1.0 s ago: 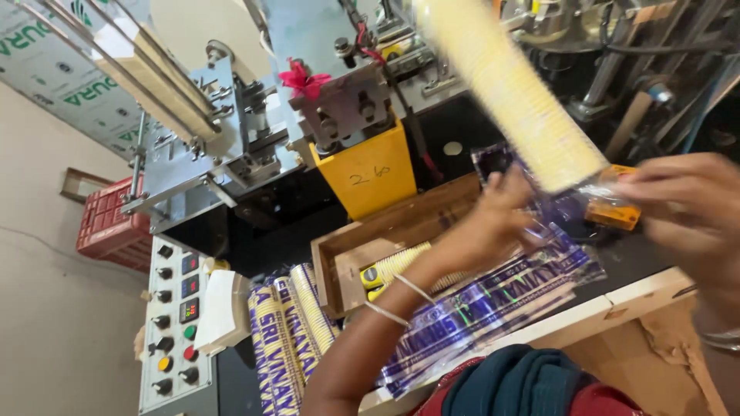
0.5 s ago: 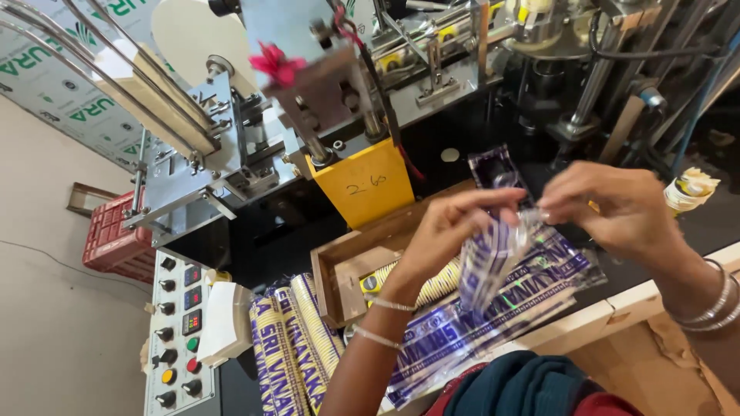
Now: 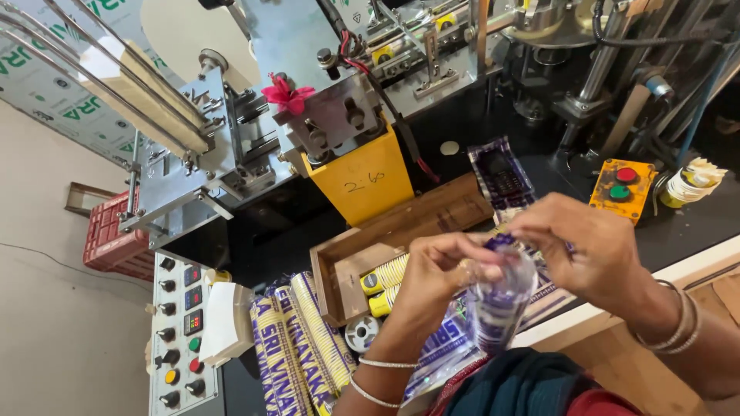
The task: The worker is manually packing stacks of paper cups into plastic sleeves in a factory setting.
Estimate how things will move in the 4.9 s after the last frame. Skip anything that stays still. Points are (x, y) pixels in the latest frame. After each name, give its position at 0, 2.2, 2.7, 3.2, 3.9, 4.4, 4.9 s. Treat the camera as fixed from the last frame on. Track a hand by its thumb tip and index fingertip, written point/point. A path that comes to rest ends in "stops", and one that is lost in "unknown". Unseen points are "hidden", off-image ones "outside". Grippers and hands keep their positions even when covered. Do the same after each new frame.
sleeved pack of paper cups: (501, 295) hidden (301, 334) (298, 341) stops
tall stack of yellow paper cups: hidden hidden hidden (490, 105) (389, 228) (371, 235) (375, 230)
short stack of yellow paper cups: (387, 274) (387, 274) (387, 274) (387, 274) (408, 258) (487, 193) (444, 205)

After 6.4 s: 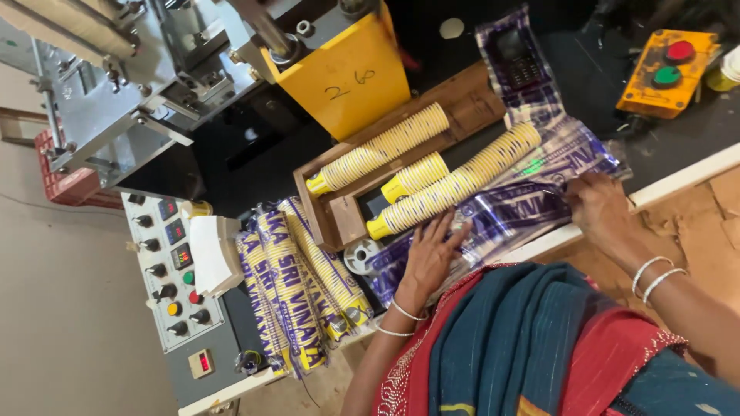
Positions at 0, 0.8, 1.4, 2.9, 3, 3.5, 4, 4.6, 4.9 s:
purple printed plastic sleeve: (503, 220) (503, 233) (509, 233) (486, 241) (487, 234) (298, 260) (404, 269) (395, 305) (386, 304)
left hand: (460, 256)/(470, 225) (508, 185)/(511, 177) (512, 185)/(514, 173) (486, 204)/(480, 211) (477, 205)/(475, 206) (263, 280)/(262, 254) (472, 211)/(456, 217) (471, 238)/(459, 239) (455, 221)/(451, 220)
right hand: (575, 200)/(569, 198) (540, 197)/(551, 199) (545, 198)/(555, 198) (520, 223)/(502, 194) (518, 224)/(497, 200) (496, 237)/(479, 215) (488, 230)/(480, 208) (477, 219)/(471, 211) (470, 230)/(467, 220)

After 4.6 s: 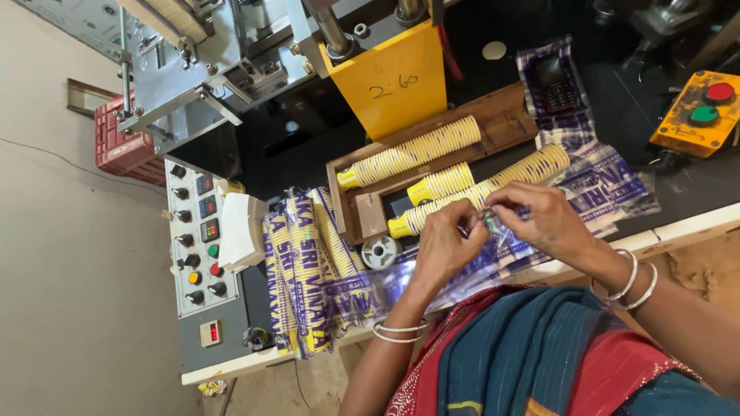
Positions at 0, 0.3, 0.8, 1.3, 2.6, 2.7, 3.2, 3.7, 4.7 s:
tall stack of yellow paper cups: (410, 153) (410, 153) (410, 153) (410, 153) (443, 160) (461, 176) (502, 215) (479, 225) (512, 222)
purple printed plastic sleeve: (405, 277) (397, 276) (402, 258) (391, 253) (411, 188) (405, 176) (413, 176) (355, 185) (465, 131)
left hand: (486, 225)/(475, 224) (474, 209)/(470, 208) (464, 199)/(464, 194) (459, 200)/(456, 201) (386, 179)/(384, 180) (387, 167)/(383, 170) (342, 127)/(340, 134) (406, 159)/(412, 149) (500, 171)/(490, 169)
right hand: (495, 209)/(491, 201) (487, 219)/(486, 209) (480, 201)/(473, 189) (474, 190)/(469, 180) (477, 174)/(488, 152) (494, 173)/(473, 183) (498, 160)/(467, 165) (476, 172)/(436, 174) (502, 166)/(498, 143)

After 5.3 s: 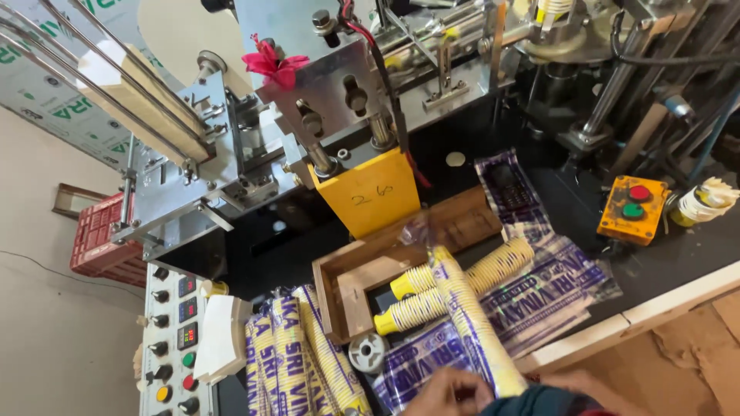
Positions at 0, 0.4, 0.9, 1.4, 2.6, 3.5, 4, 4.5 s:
tall stack of yellow paper cups: (468, 324) (472, 277) (481, 322) (470, 272) (496, 255) (493, 269) (445, 317) (441, 319)
purple printed plastic sleeve: (460, 312) (472, 277) (477, 326) (472, 262) (497, 256) (492, 270) (442, 319) (439, 321)
left hand: (490, 406)/(489, 407) (560, 349)/(561, 319) (421, 282)/(431, 273) (425, 231)/(438, 219) (482, 204)/(495, 211) (483, 240)/(476, 233) (440, 267)/(431, 259) (374, 335)/(364, 298)
right hand: (534, 373)/(530, 366) (519, 311)/(487, 289) (510, 263)/(503, 269) (547, 277)/(507, 263) (538, 212)/(531, 206) (484, 272)/(480, 221) (464, 252)/(456, 220) (465, 281)/(467, 286)

